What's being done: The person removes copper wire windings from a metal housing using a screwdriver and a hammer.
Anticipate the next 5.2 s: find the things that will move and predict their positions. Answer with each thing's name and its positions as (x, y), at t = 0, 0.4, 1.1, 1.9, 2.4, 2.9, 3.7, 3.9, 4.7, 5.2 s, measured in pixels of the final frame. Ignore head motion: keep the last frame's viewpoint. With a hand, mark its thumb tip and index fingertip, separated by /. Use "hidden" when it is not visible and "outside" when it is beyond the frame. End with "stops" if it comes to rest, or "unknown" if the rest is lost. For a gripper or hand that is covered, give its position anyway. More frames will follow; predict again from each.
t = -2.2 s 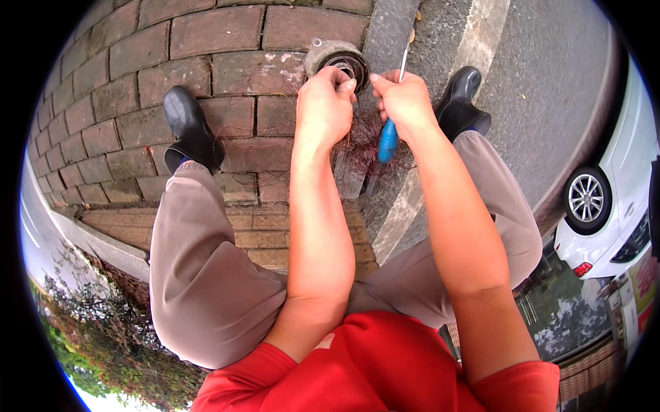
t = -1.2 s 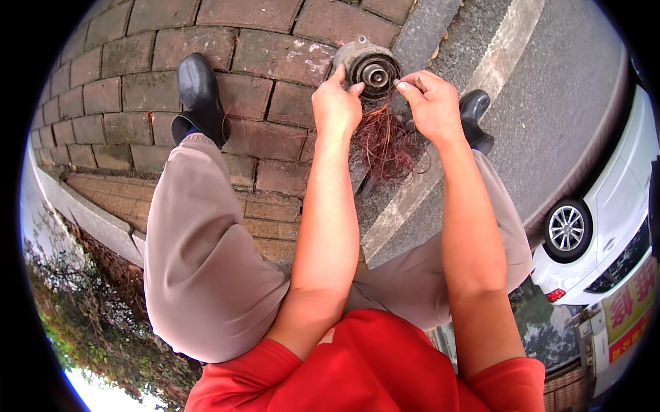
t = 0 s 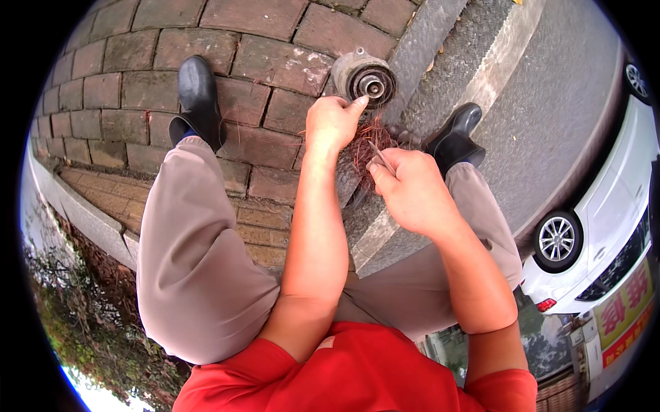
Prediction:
blue-handled screwdriver: (386, 163) (390, 140) (396, 106) (434, 114) (400, 211) (395, 185) (389, 158) (403, 152) (363, 171) (399, 147)
tangled copper wire: (369, 146) (369, 150) (371, 157) (377, 151) (378, 149) (369, 152) (341, 129) (340, 134) (345, 146) (346, 142)
left hand: (363, 102)/(348, 112) (365, 97)/(361, 96) (380, 113)/(377, 114) (359, 105)/(343, 104) (352, 105)/(341, 111) (352, 142)/(355, 124) (319, 123)/(317, 113) (322, 127)/(320, 124) (367, 109)/(334, 90) (346, 133)/(349, 119)
right hand: (375, 170)/(382, 178) (393, 137)/(391, 139) (395, 105)/(385, 90) (418, 77)/(417, 98) (389, 211)/(403, 213) (402, 128)/(403, 133) (381, 133)/(372, 133) (393, 125)/(388, 125) (348, 153)/(339, 138) (390, 115)/(387, 118)

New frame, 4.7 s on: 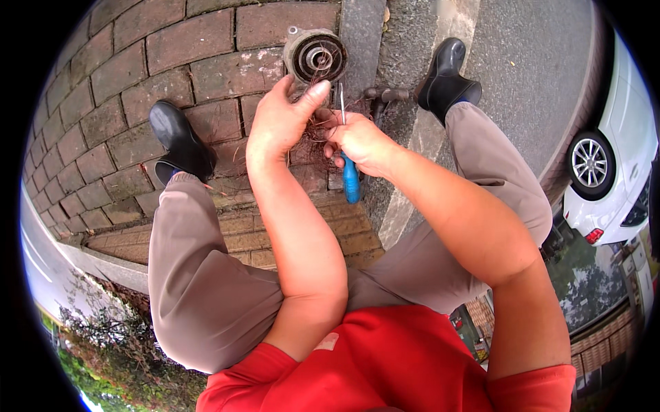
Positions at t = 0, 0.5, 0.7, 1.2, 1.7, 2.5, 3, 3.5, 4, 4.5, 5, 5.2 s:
blue-handled screwdriver: (346, 147) (378, 110) (367, 110) (360, 108) (368, 93) (380, 91) (363, 99) (369, 83) (376, 66) (382, 112) (391, 134) (377, 113)
tangled copper wire: (318, 129) (320, 124) (324, 125) (331, 126) (345, 125) (356, 122) (337, 122) (340, 123) (346, 122) (339, 125) (344, 122) (344, 122)
left hand: (320, 85)/(288, 79) (315, 116)/(315, 101) (325, 114)/(321, 99) (323, 111)/(318, 95) (338, 121)/(343, 103) (351, 119)/(357, 98) (330, 105)/(335, 90) (332, 101)/(337, 92) (341, 103)/(335, 84) (311, 90)/(313, 97) (320, 86)/(331, 93) (324, 77)/(327, 85)
right hand: (324, 134)/(312, 123) (356, 80)/(355, 85) (338, 82)/(339, 82) (331, 91)/(332, 87) (340, 59)/(340, 53) (352, 67)/(355, 69) (335, 80)/(340, 81) (347, 55)/(344, 40) (356, 56)/(359, 57) (353, 93)/(357, 100) (354, 112)/(359, 118) (346, 120)/(354, 121)

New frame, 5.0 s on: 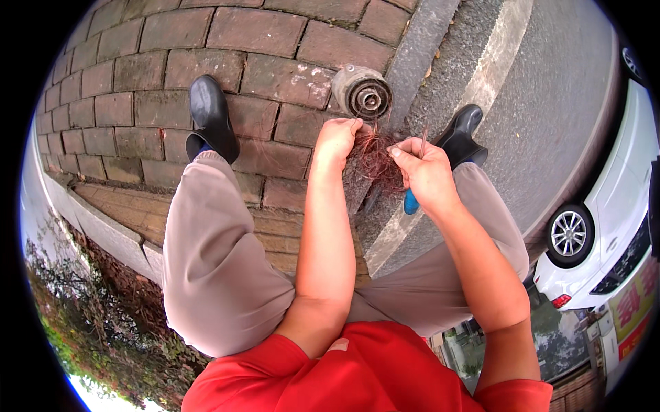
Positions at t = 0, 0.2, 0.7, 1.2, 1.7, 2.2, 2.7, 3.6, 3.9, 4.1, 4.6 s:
blue-handled screwdriver: (417, 177) (411, 158) (447, 119) (396, 94) (428, 100) (402, 123) (404, 119) (412, 140) (416, 151) (420, 154) (429, 147)
tangled copper wire: (376, 157) (376, 156) (391, 158) (386, 163) (387, 158) (384, 162) (381, 152) (386, 156) (389, 158) (389, 158) (397, 159)
left hand: (361, 118)/(368, 127) (367, 112)/(365, 119) (372, 109)/(369, 111) (381, 123)/(379, 125) (378, 115)/(378, 113) (388, 125)/(387, 123) (370, 107)/(370, 105) (377, 102)/(371, 94) (376, 103)/(373, 97) (376, 103)/(374, 98) (399, 114)/(390, 112)
right hand: (392, 152)/(394, 158) (385, 156)/(390, 159) (432, 111)/(438, 98) (386, 95)/(388, 85) (412, 97)/(417, 94) (376, 99)/(377, 105) (388, 87)/(385, 91) (400, 104)/(400, 114) (406, 116)/(409, 134) (407, 119)/(410, 136) (415, 108)/(409, 115)

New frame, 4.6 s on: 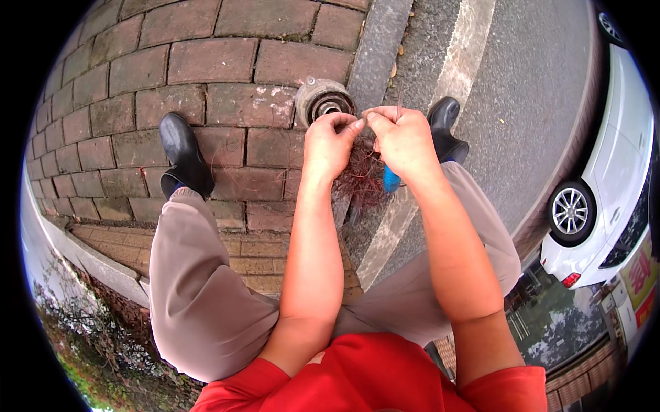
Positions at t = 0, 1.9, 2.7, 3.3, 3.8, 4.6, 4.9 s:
blue-handled screwdriver: (394, 154) (362, 133) (369, 138) (365, 139) (363, 146) (378, 158) (379, 166)
tangled copper wire: (363, 172) (348, 175) (348, 176) (349, 177) (347, 177) (354, 167) (355, 168)
left hand: (361, 124)/(352, 122) (339, 123)/(339, 130) (345, 120)/(344, 123) (333, 117)/(330, 126) (342, 115)/(340, 118) (334, 105)/(329, 108) (337, 107)/(331, 110)
right hand: (372, 116)/(368, 124) (345, 103)/(348, 112) (350, 119)/(349, 120) (346, 109)/(343, 111) (352, 111)/(346, 120) (368, 116)/(371, 126) (370, 130)/(373, 141)

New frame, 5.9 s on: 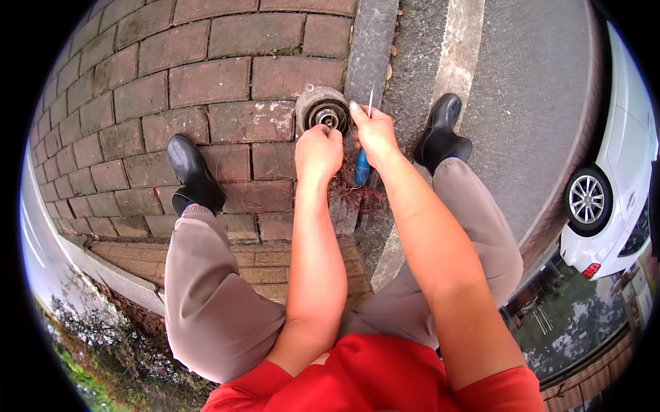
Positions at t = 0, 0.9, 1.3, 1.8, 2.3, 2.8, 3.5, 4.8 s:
blue-handled screwdriver: (366, 144) (361, 139) (388, 119) (344, 207) (513, 151) (496, 149) (469, 146) (386, 154)
round metal housing: (323, 113) (318, 114) (316, 113) (322, 111) (319, 109) (294, 100) (295, 140) (319, 132)
tangled copper wire: (351, 180) (335, 176) (334, 169) (324, 180) (352, 191) (365, 208) (366, 205) (354, 186)
left hand: (333, 131)/(327, 135) (325, 125)/(327, 125) (322, 124)/(325, 127) (323, 123)/(327, 127) (333, 119)/(323, 119) (307, 127)/(300, 123) (308, 162)/(311, 157) (337, 154)/(340, 155)
right hand: (349, 104)/(348, 112) (348, 103)/(346, 113) (383, 81)/(378, 92) (342, 161)/(336, 183) (555, 94)/(512, 78) (589, 209)/(556, 192) (449, 146)/(440, 140) (371, 149)/(386, 152)

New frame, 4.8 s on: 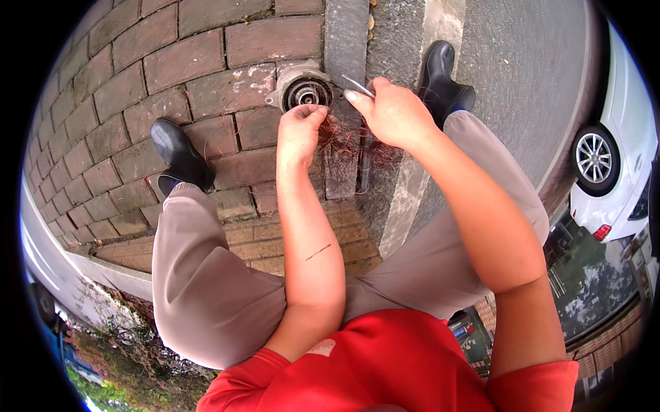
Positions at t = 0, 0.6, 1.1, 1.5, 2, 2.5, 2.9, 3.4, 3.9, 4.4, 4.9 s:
blue-handled screwdriver: (376, 100) (365, 130) (381, 103) (356, 95) (371, 100) (387, 107) (385, 106) (381, 108) (377, 100) stops
tangled copper wire: (345, 139) (339, 139) (368, 141) (382, 133) (391, 125) stops
left hand: (324, 107)/(327, 109) (321, 112)/(321, 120) (330, 126)/(341, 121) (338, 130)/(349, 110) (338, 103)/(347, 98) (336, 107)/(344, 102) (333, 102)/(344, 99) (332, 108)/(343, 104) (335, 113)/(340, 108) (339, 105)/(346, 103) (339, 106)/(350, 100)
right hand: (358, 96)/(377, 99) (334, 115)/(338, 120) (363, 90)/(370, 89) (345, 110)/(351, 102) (349, 94)/(355, 95) (348, 99)/(350, 99) (348, 99)/(350, 98) (348, 99)/(350, 100) (349, 103)/(354, 100) (350, 103)/(352, 97) (352, 103)/(354, 94)

